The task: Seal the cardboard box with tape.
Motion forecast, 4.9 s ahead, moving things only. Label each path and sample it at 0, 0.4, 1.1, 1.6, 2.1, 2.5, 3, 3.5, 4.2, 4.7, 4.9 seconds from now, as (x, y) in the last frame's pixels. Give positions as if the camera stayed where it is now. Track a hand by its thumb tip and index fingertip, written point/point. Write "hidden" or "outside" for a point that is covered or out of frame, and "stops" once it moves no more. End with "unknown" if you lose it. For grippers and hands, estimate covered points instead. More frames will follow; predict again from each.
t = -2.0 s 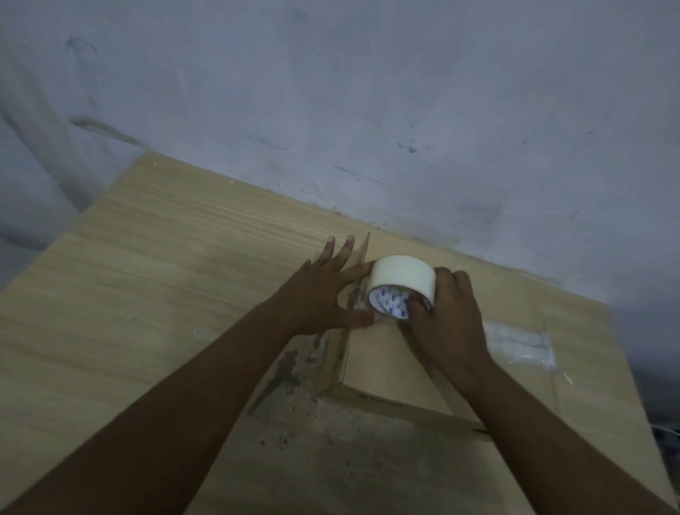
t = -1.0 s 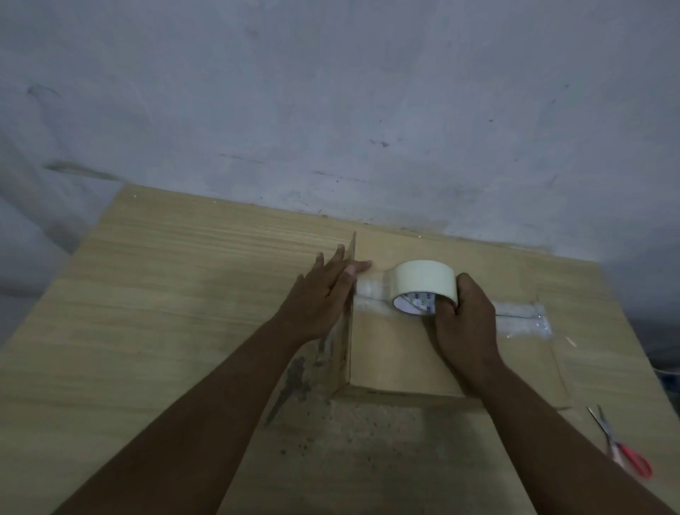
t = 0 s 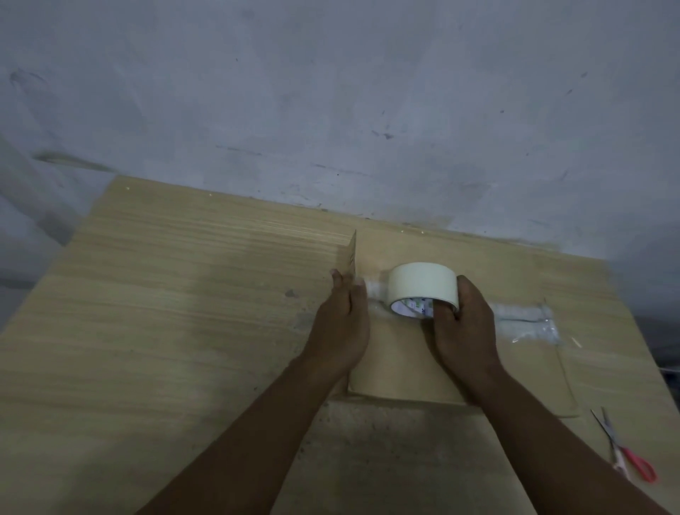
roll of clear tape: (423, 290) (419, 289) (417, 290) (418, 289) (429, 293) (426, 293) (451, 298) (436, 294) (456, 300) stops
left hand: (360, 277)/(345, 263) (356, 273)/(346, 260) (361, 277)/(336, 262) (375, 287)/(354, 285) (367, 278)/(360, 298) (388, 288)/(352, 286) (365, 274)/(357, 294) (399, 292)/(345, 276) (401, 292)/(349, 253) (451, 381)/(422, 303) (451, 409)/(424, 312)
right hand: (444, 297)/(444, 300) (442, 298)/(447, 306) (437, 298)/(439, 302) (433, 293)/(440, 315) (448, 297)/(452, 316) (435, 299)/(448, 319) (469, 303)/(475, 319) (450, 303)/(461, 318) (480, 312)/(476, 327) stops

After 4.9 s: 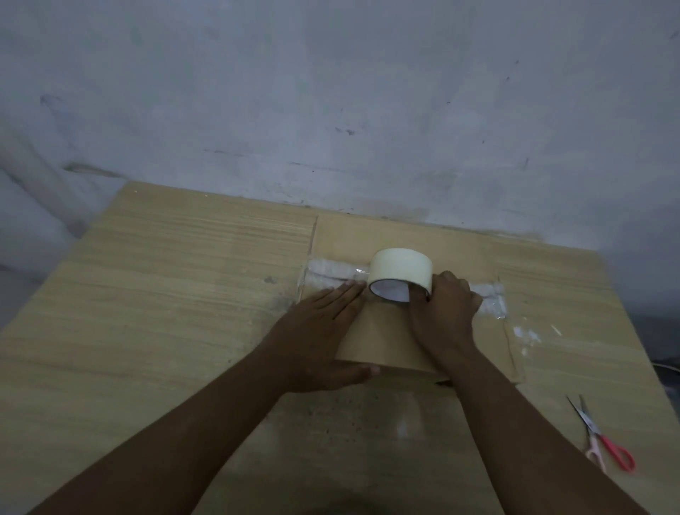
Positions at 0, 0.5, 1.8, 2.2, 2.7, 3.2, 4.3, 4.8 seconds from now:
roll of clear tape: (401, 275) (398, 273) (406, 276) (402, 276) (409, 275) (413, 278) (418, 277) (421, 279)
left hand: (379, 365)/(365, 282) (385, 369)/(368, 263) (380, 371)/(388, 274) (384, 372)/(392, 276) (384, 372)/(402, 270) (384, 370)/(399, 277) (403, 370)/(407, 272) (404, 370)/(412, 270)
right hand: (420, 283)/(422, 295) (417, 280)/(420, 295) (426, 287)/(435, 307) (422, 281)/(428, 296) (427, 280)/(431, 298) (430, 286)/(441, 303) (433, 283)/(437, 301) (438, 283)/(439, 285)

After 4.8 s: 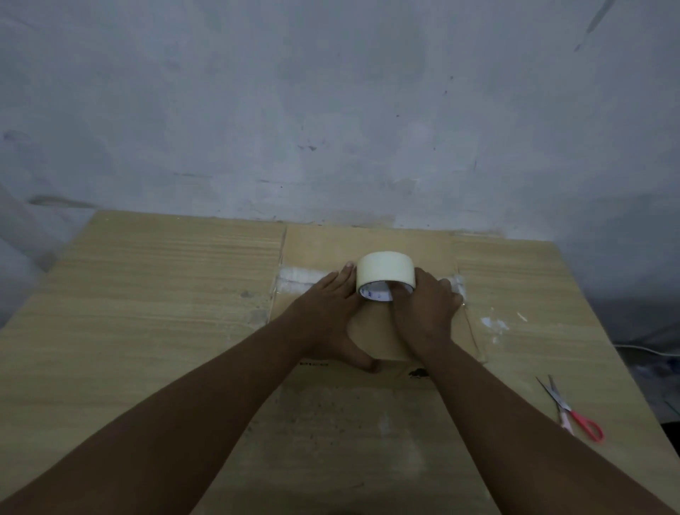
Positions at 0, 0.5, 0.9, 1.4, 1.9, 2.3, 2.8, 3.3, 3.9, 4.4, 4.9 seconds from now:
roll of clear tape: (386, 276) (392, 277) (390, 273) (393, 276) (393, 266) (402, 275) (403, 272) (414, 274) (429, 277) stops
left hand: (376, 363)/(377, 269) (378, 364)/(371, 272) (397, 360)/(377, 268) (395, 362)/(380, 271) (397, 361)/(383, 270) (397, 363)/(384, 271) (402, 363)/(395, 273) (408, 363)/(396, 272) (429, 364)/(417, 271) (418, 364)/(412, 280) (424, 365)/(414, 276)
right hand: (401, 278)/(404, 281) (405, 282)/(417, 295) (404, 273)/(410, 285) (412, 281)/(420, 292) (397, 271)/(413, 283) (425, 278)/(425, 285) (411, 279)/(431, 289) (433, 282)/(440, 294) (440, 280)/(449, 292) (441, 280)/(451, 296) (446, 279)/(448, 288)

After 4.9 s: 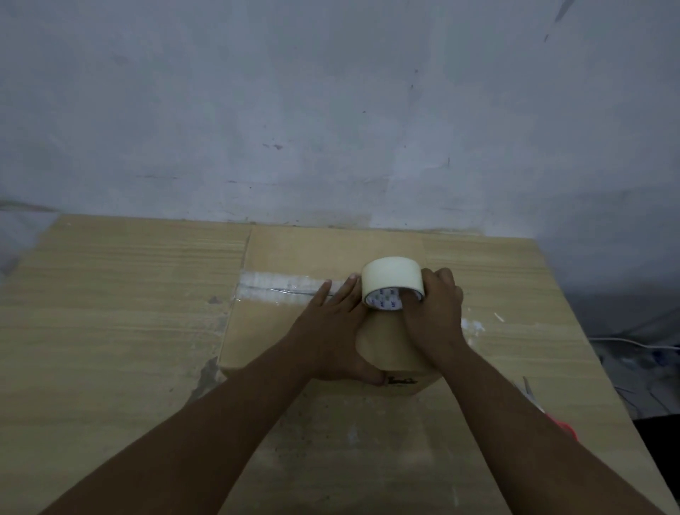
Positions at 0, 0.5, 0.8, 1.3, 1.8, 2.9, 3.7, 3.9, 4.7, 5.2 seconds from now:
roll of clear tape: (393, 284) (410, 278) (410, 280) (409, 282) (410, 281) (422, 276) (425, 276) (426, 277) (425, 274) (444, 279)
left hand: (386, 375)/(379, 282) (386, 375)/(377, 281) (411, 374)/(394, 278) (407, 378)/(387, 292) (407, 375)/(392, 286) (460, 336)/(401, 268) (448, 330)/(421, 271) (448, 331)/(421, 273) (451, 319)/(429, 268) (452, 319)/(432, 272)
right hand: (410, 285)/(415, 293) (428, 283)/(434, 296) (422, 282)/(433, 299) (425, 284)/(435, 300) (425, 282)/(426, 290) (434, 275)/(425, 282) (439, 281)/(434, 294) (439, 279)/(432, 295) (435, 274)/(429, 298) (454, 284)/(454, 310)

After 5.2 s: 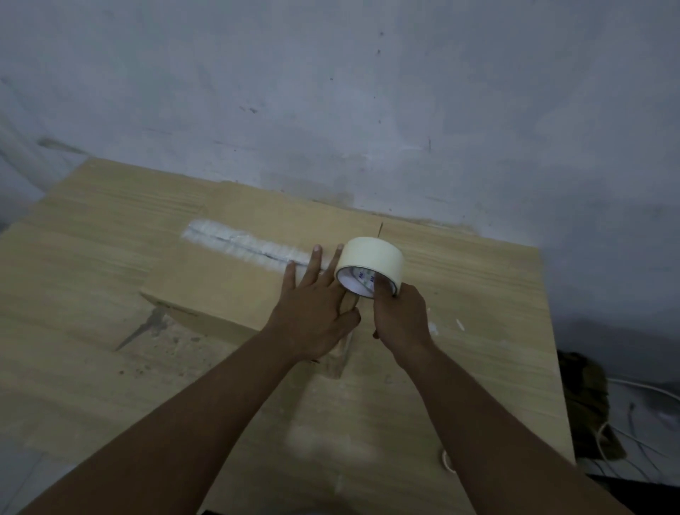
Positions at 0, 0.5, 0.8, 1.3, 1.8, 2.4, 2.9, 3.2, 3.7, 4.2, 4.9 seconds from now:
roll of clear tape: (369, 267) (377, 268) (385, 274) (400, 296) (389, 296) (389, 299) (384, 301) (384, 301) (373, 299) (367, 304) (377, 305)
left hand: (357, 307)/(358, 257) (359, 299)/(366, 254) (361, 299)/(370, 257) (363, 298)/(356, 247) (360, 318)/(362, 255) (363, 316)/(373, 275) (356, 299)/(353, 293) (367, 301)/(356, 294) (363, 310)/(359, 300) (370, 314)/(361, 307) (371, 318)/(352, 304)
right hand: (378, 274)/(372, 301) (381, 271)/(368, 302) (388, 278)/(378, 313) (402, 299)/(397, 333) (388, 298)/(388, 328) (387, 302)/(387, 303) (388, 308)/(372, 334) (385, 306)/(376, 324) (372, 307)/(383, 286) (368, 313)/(375, 292) (385, 320)/(391, 298)

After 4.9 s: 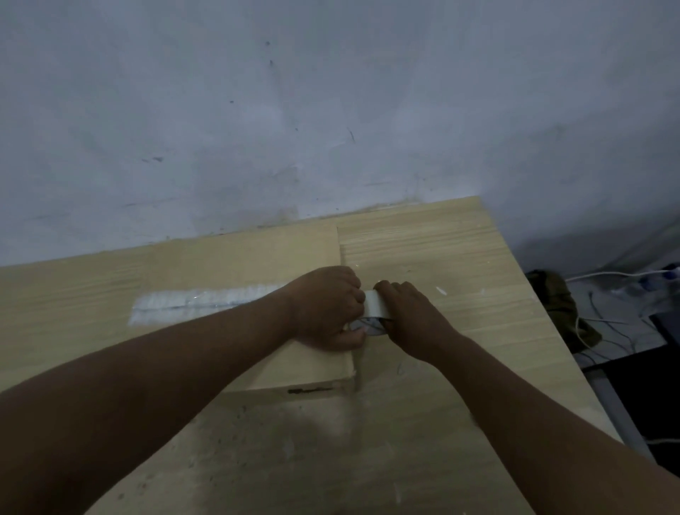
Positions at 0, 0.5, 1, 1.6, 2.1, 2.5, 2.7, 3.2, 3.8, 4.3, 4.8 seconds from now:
roll of clear tape: (371, 311) (376, 314) (373, 325) (375, 320) (377, 331) (377, 331) (377, 331) (377, 331) (376, 328) (389, 322) (392, 320)
red and pink scissors: (510, 419) (510, 419) (510, 419) (510, 419) (510, 419) (510, 432) (513, 435) (478, 429) (449, 403) (422, 384) (421, 365)
left hand: (368, 325)/(344, 318) (380, 308)/(347, 317) (387, 334)/(352, 324) (378, 345)/(342, 316) (391, 328)/(343, 323) (378, 309)/(344, 316) (381, 314)/(346, 316) (401, 312)/(380, 295) (400, 335)/(379, 318) (409, 322)/(390, 307) (414, 319)/(390, 303)
right hand: (379, 318)/(376, 295) (380, 313)/(374, 283) (374, 319)/(365, 291) (383, 330)/(370, 290) (449, 348)/(452, 347) (489, 398)/(495, 392) (484, 398)/(502, 391) (438, 400)/(448, 397) (380, 380)/(376, 405) (366, 364)/(356, 382) (362, 346)/(351, 361)

